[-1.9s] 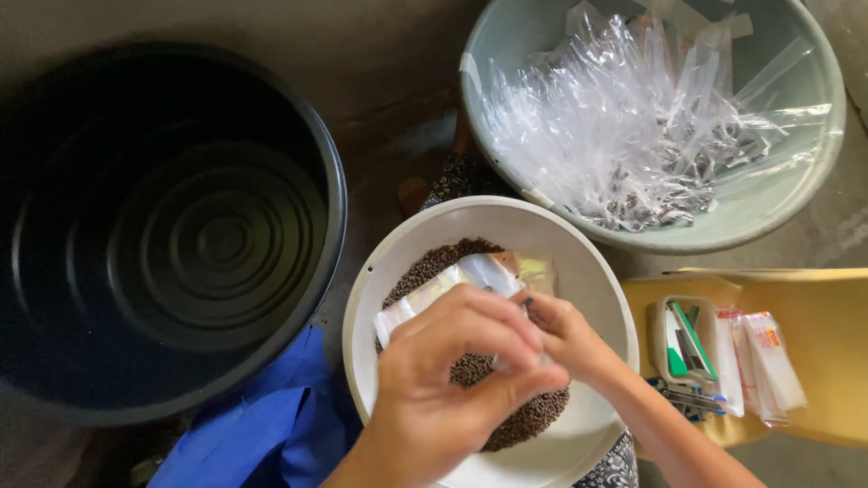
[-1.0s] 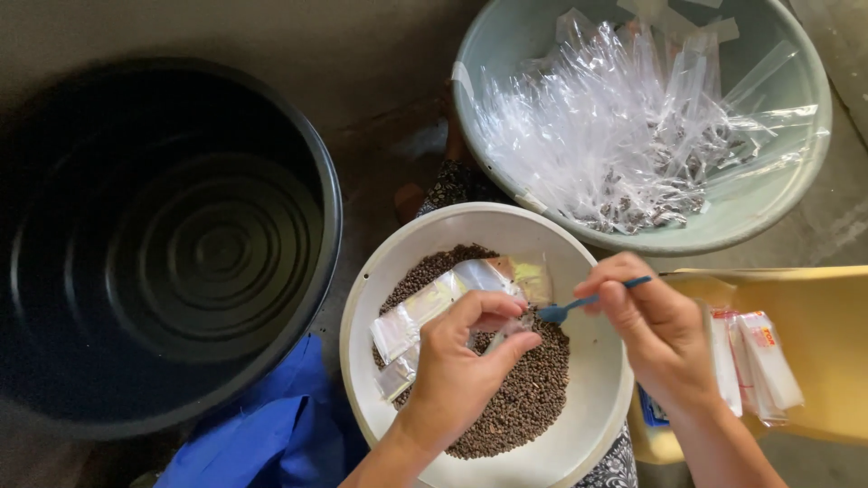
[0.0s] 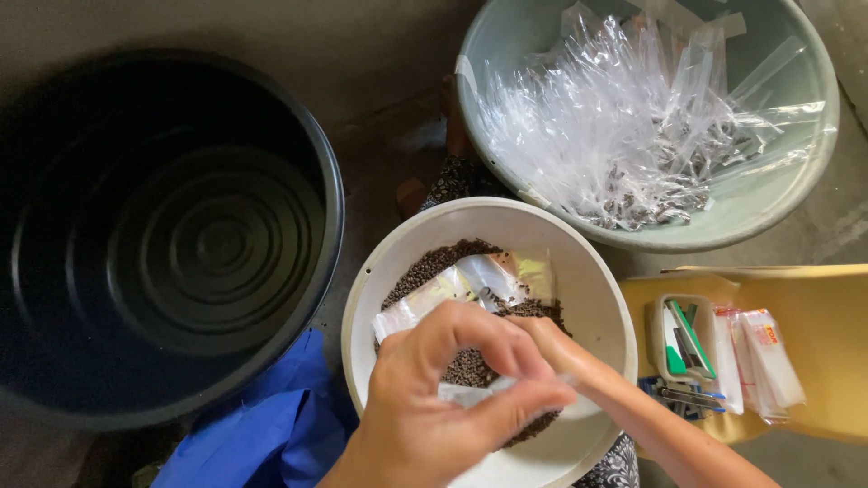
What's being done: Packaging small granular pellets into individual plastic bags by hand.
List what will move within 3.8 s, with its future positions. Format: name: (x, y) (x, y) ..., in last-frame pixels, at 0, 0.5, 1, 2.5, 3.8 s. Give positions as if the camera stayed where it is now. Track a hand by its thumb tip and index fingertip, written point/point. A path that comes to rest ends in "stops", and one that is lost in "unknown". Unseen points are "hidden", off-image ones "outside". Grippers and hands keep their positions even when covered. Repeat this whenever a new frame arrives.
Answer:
small blue measuring spoon: (546, 334) (570, 336) hidden (547, 332) (499, 331)
narrow clear plastic bag: (509, 390) (519, 369) (515, 345) (511, 322) hidden
left hand: (561, 400)/(499, 377) (556, 388)/(534, 348) (559, 348)/(549, 304) (502, 292)/(506, 297) (523, 394)/(468, 364)
right hand: (517, 355)/(500, 320) (571, 333)/(566, 337) (524, 361)/(508, 332) (516, 331)/(506, 324) (497, 357)/(492, 353)

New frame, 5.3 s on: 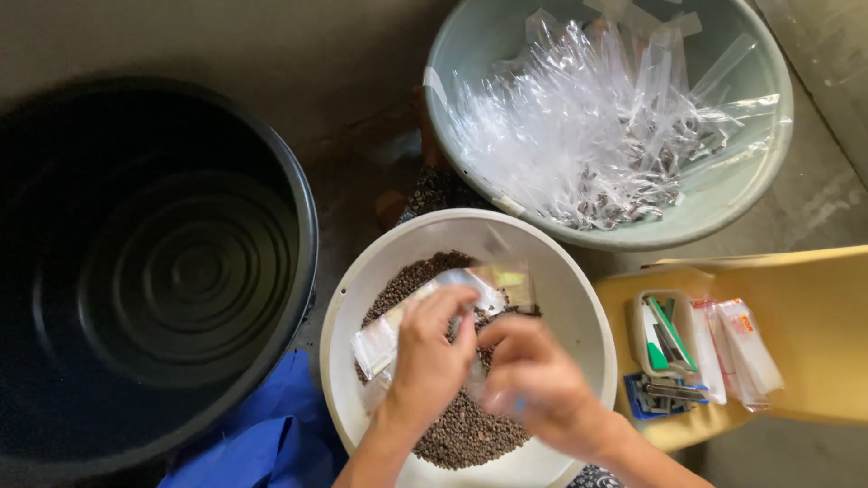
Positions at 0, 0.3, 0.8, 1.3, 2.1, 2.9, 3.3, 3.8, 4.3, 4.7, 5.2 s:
small blue measuring spoon: (519, 403) (537, 300) (551, 316) hidden hidden (577, 293) (548, 349) (514, 413) (517, 327) (529, 343) (523, 357)
narrow clear plastic bag: (473, 355) (500, 319) (495, 317) (521, 224) hidden hidden hidden hidden hidden hidden hidden
narrow clear plastic bag: hidden hidden hidden hidden (538, 418) (509, 337) (497, 330) (467, 349) (485, 316) (489, 351) (445, 287)
left hand: (466, 317)/(482, 294) (498, 327)/(503, 321) (517, 353)/(508, 319) (465, 218)/(454, 194) (549, 437)/(531, 425) (523, 350)/(507, 328) (533, 345)/(522, 308) (466, 303)/(474, 291) (477, 310)/(476, 298) (486, 347)/(496, 337) (386, 237)/(392, 240)
right hand: (500, 391)/(486, 337) (510, 302)/(518, 294) (514, 320)/(511, 290) (577, 249)/(575, 253) (481, 340)/(448, 329) (588, 286)/(563, 285) (515, 353)/(498, 310) (490, 413)/(476, 410) (502, 336)/(490, 331) (500, 343)/(501, 368) (494, 346)/(497, 363)

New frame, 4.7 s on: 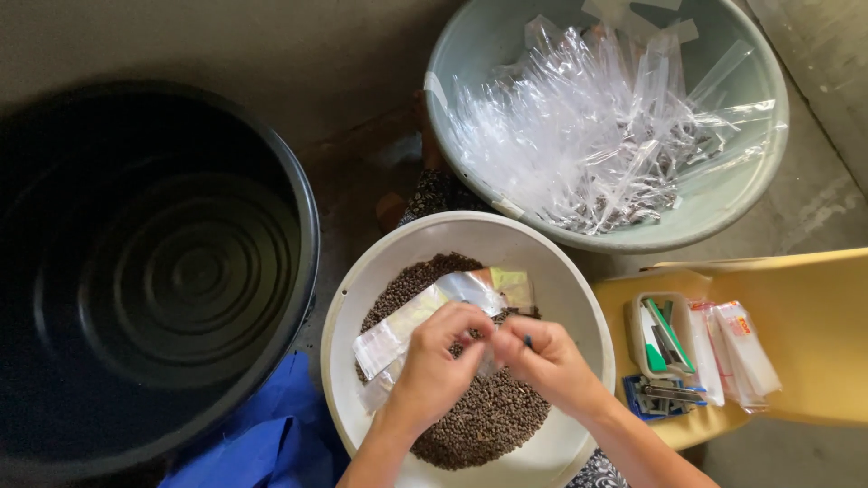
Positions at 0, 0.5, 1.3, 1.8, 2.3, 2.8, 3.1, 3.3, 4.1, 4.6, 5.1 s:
small blue measuring spoon: (528, 342) (522, 355) (574, 288) (484, 344) (543, 329) (588, 279) (613, 251) (549, 353) (537, 310) (535, 351) (522, 374)
narrow clear plastic bag: (488, 350) (445, 286) hidden hidden hidden hidden hidden hidden hidden hidden hidden
narrow clear plastic bag: hidden hidden (497, 296) (460, 381) (487, 364) (477, 326) (537, 279) (477, 307) (502, 331) (484, 349) (433, 299)
left hand: (485, 345)/(494, 335) (386, 236)/(392, 239) (512, 293)/(514, 287) (477, 401)/(412, 375) (528, 373)/(509, 344) (509, 329)/(481, 300) (492, 316)/(503, 337) (453, 281)/(458, 278) (502, 340)/(503, 326) (481, 333)/(473, 328) (374, 239)/(385, 258)
right hand: (499, 341)/(500, 367) (493, 344)/(496, 361) (583, 252)/(559, 262) (480, 368)/(475, 364) (543, 325)/(530, 335) (492, 356)/(481, 330) (580, 248)/(577, 261) (518, 357)/(498, 341) (510, 313)/(521, 309) (508, 360)/(503, 378) (487, 365)/(485, 376)

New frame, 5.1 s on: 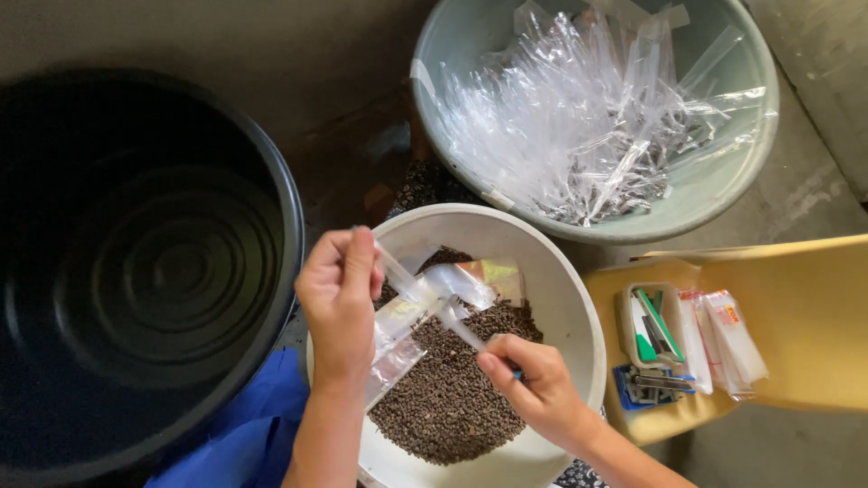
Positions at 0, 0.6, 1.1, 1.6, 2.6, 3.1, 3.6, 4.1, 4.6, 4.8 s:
small blue measuring spoon: (517, 373) (496, 339) (482, 317) (535, 326) (533, 367) (527, 303) (540, 317) (588, 256) (574, 300) (554, 312)
narrow clear plastic bag: (427, 298) (591, 183) hidden hidden hidden hidden hidden hidden hidden hidden
narrow clear plastic bag: hidden (508, 284) (493, 394) (491, 395) (483, 338) (492, 320) (495, 324) (517, 233) hidden hidden
narrow clear plastic bag: hidden hidden hidden hidden hidden hidden hidden hidden (499, 287) (505, 338)
left hand: (366, 237)/(378, 257) (509, 287)/(507, 281) (500, 435)/(468, 424) (511, 405)/(494, 395) (455, 297)/(461, 295) (484, 311)/(484, 305) (506, 357)/(503, 314) (458, 219)/(442, 194) (512, 296)/(508, 287) (528, 343)/(536, 328)
right hand: (482, 364)/(480, 375) (619, 185)/(603, 186) (480, 344)/(465, 333) (534, 305)/(527, 336) (509, 371)/(493, 351) (505, 308)/(503, 302) (508, 322)/(507, 310) (563, 250)/(563, 251) (578, 267)/(555, 268) (499, 348)/(485, 332)

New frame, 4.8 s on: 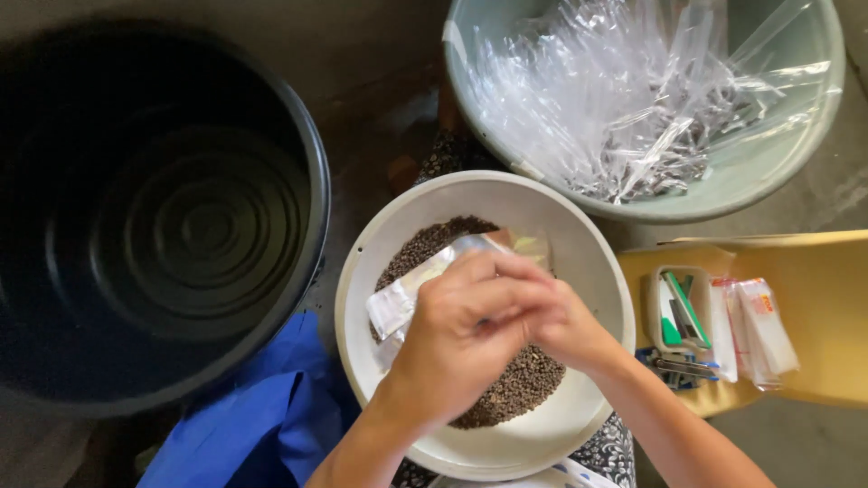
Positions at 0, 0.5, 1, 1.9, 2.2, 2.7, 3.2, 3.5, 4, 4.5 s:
small blue measuring spoon: (572, 291) (519, 320) (556, 291) (549, 293) (543, 310) (549, 320) (556, 333) (590, 310) (644, 274) (543, 285)
narrow clear plastic bag: (522, 314) (470, 366) (491, 305) (494, 290) (472, 295) (503, 405) (514, 369) (499, 313) (559, 280) (517, 319)
left hand: (550, 318)/(560, 302) (497, 381)/(482, 369) (536, 316)/(510, 280) (510, 306)/(477, 243) (501, 290)/(500, 281) (530, 424)/(483, 409) (555, 385)/(527, 347) (532, 331)/(497, 301) (510, 298)/(509, 304) (509, 316)/(523, 316)
right hand: (513, 326)/(499, 309) (518, 296)/(512, 319) (540, 308)/(521, 289) (521, 306)/(516, 296) (549, 285)/(519, 293) (482, 341)/(477, 361) (551, 331)/(543, 339) (547, 312)/(524, 300) (608, 273)/(604, 276) (521, 288)/(537, 285)

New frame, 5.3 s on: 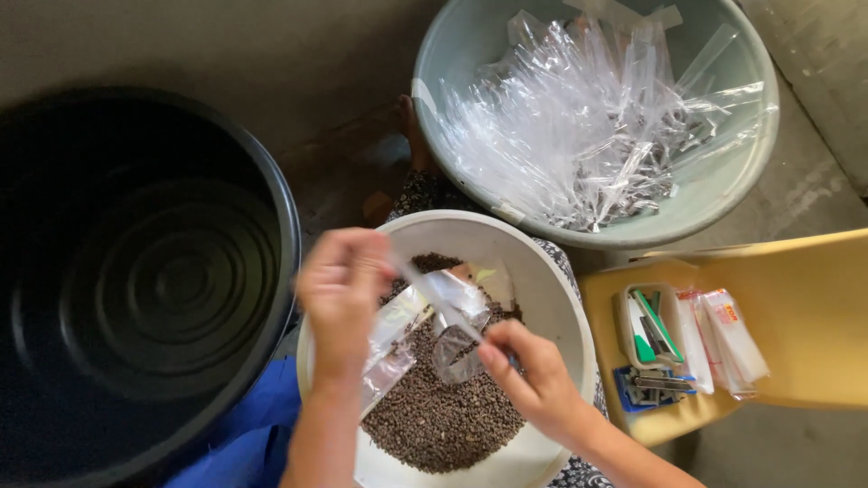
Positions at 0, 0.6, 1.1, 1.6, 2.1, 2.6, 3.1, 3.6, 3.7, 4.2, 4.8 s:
small blue measuring spoon: (514, 359) (628, 224) (493, 294) (530, 314) (552, 313) (577, 311) (514, 296) (514, 341) (526, 316) hidden hidden
narrow clear plastic bag: (437, 298) (574, 204) hidden hidden hidden hidden hidden hidden hidden hidden hidden
narrow clear plastic bag: hidden (483, 279) (475, 351) (474, 385) (458, 314) (482, 294) (486, 327) (486, 347) (482, 318) (461, 279) hidden
left hand: (380, 245)/(383, 241) (487, 272)/(479, 272) (499, 387)/(461, 376) (506, 390)/(489, 380) (489, 329)/(452, 301) (450, 294)/(456, 295) (482, 335)/(491, 331) (470, 332)/(476, 326) (492, 343)/(493, 324) (374, 272)/(369, 262) (371, 391)/(369, 383)
right hand: (483, 355)/(480, 358) (615, 211)/(587, 222) (481, 311)/(478, 315) (530, 285)/(523, 311) (461, 378)/(454, 374) (538, 317)/(533, 309) (492, 297)/(510, 299) (489, 352)/(493, 366) (496, 317)/(496, 307) (551, 326)/(541, 314) (501, 274)/(518, 234)

